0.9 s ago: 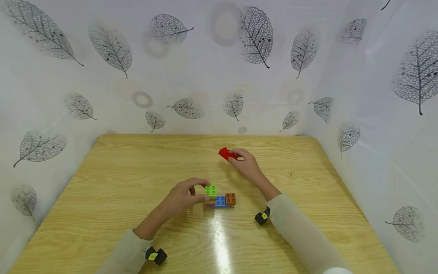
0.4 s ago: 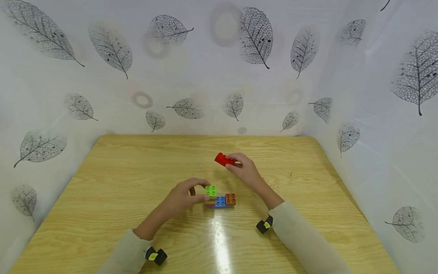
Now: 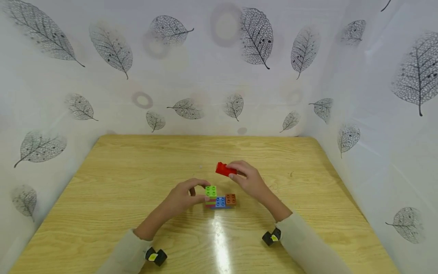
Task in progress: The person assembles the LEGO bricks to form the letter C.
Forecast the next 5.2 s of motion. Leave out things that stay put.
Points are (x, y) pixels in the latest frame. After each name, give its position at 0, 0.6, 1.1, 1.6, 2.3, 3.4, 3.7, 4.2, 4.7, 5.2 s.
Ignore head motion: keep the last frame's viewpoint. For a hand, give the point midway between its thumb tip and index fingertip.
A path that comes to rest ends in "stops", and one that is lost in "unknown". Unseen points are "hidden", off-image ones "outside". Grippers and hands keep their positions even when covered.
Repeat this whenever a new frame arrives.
long red LEGO brick: (227, 170) (225, 184) (223, 189) stops
right hand: (227, 172) (226, 188) (224, 193) (223, 193) (225, 194) (229, 189) (236, 179) (244, 168) (247, 166) (245, 171)

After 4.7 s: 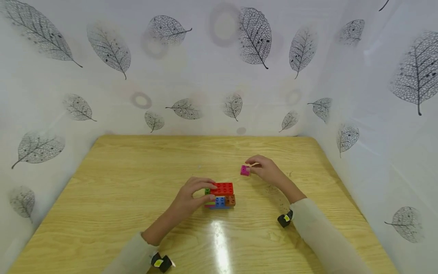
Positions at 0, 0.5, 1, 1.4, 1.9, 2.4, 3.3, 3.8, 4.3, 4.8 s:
small magenta LEGO brick: (245, 170) (245, 170) (243, 170) (242, 171) (237, 182) (236, 193) stops
right hand: (246, 166) (244, 171) (243, 172) (241, 173) (236, 185) (235, 196) stops

